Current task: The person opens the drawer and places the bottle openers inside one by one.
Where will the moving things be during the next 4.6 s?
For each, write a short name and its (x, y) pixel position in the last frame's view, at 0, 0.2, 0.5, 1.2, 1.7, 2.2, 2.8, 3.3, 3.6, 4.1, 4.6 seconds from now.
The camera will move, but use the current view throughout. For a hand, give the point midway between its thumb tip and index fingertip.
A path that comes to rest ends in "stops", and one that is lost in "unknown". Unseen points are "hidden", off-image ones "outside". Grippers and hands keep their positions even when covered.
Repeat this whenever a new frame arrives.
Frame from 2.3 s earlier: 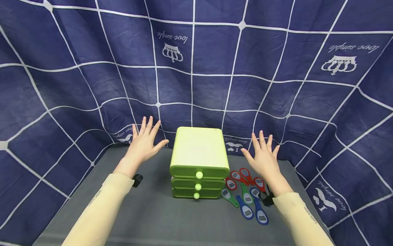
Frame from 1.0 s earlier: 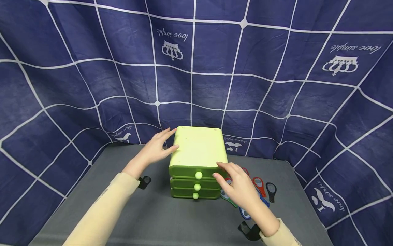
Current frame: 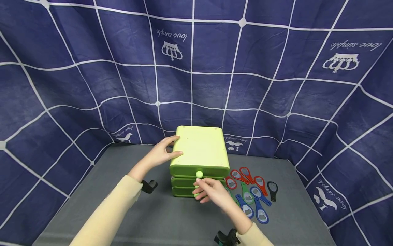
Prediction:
green top drawer: (200, 172) (200, 172) (200, 171) (199, 179) (198, 189) stops
right hand: (192, 183) (192, 179) (193, 176) (192, 190) (190, 212) (189, 224) (192, 220) (191, 220) (190, 221) (223, 228) (262, 215)

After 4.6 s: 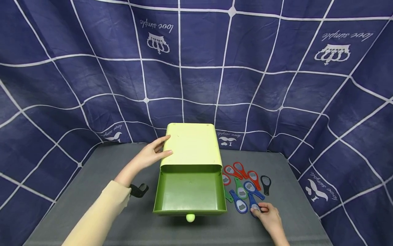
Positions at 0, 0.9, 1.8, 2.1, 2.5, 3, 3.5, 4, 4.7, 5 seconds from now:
blue bottle opener: (254, 206) (255, 207) (256, 208) (259, 200) (249, 179) (216, 174) (192, 193) (190, 198) stops
right hand: (255, 211) (255, 213) (260, 213) (263, 204) (254, 182) (222, 176) (193, 193) (190, 198) (191, 199) (195, 191)

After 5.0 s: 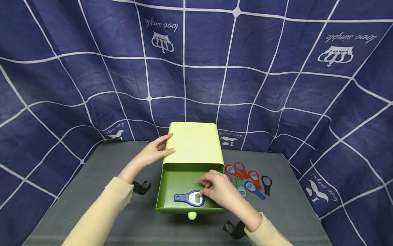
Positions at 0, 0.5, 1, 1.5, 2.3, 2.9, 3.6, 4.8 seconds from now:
blue bottle opener: (240, 203) (240, 203) (240, 203) (240, 203) (239, 203) (239, 202) (238, 202) (243, 183)
right hand: (197, 190) (233, 171) (243, 193) (245, 204) (241, 212) (239, 211) (238, 211) (247, 189)

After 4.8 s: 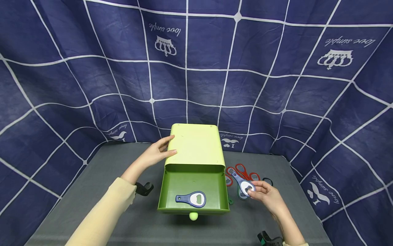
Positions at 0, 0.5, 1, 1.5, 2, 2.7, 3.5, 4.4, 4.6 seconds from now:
blue bottle opener: (244, 184) (235, 170) (207, 176) (197, 184) (194, 187) stops
right hand: (248, 190) (239, 174) (211, 179) (200, 186) (196, 187) (196, 185) (223, 170) (225, 188) (224, 190)

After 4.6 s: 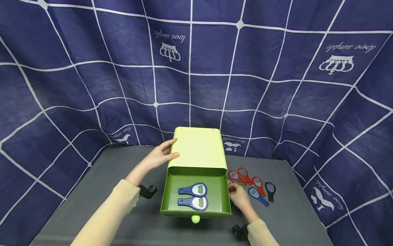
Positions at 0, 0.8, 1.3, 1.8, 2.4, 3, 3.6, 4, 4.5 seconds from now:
green bottle opener: hidden hidden hidden (235, 191) (237, 167) (203, 180) (199, 182) stops
right hand: (226, 193) (226, 195) (228, 199) (235, 193) (237, 168) (203, 182) (199, 184) stops

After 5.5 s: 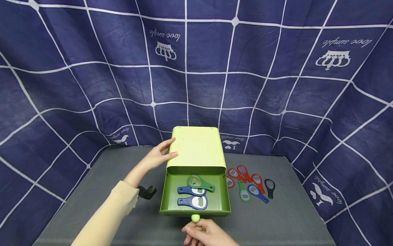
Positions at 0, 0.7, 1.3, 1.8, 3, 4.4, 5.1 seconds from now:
green top drawer: (195, 192) (195, 190) (195, 178) (196, 171) stops
green middle drawer: hidden hidden hidden (189, 183) (196, 183) (196, 196) (195, 200)
right hand: (181, 236) (185, 216) (187, 188) (188, 178) (189, 191) (190, 213) (189, 224)

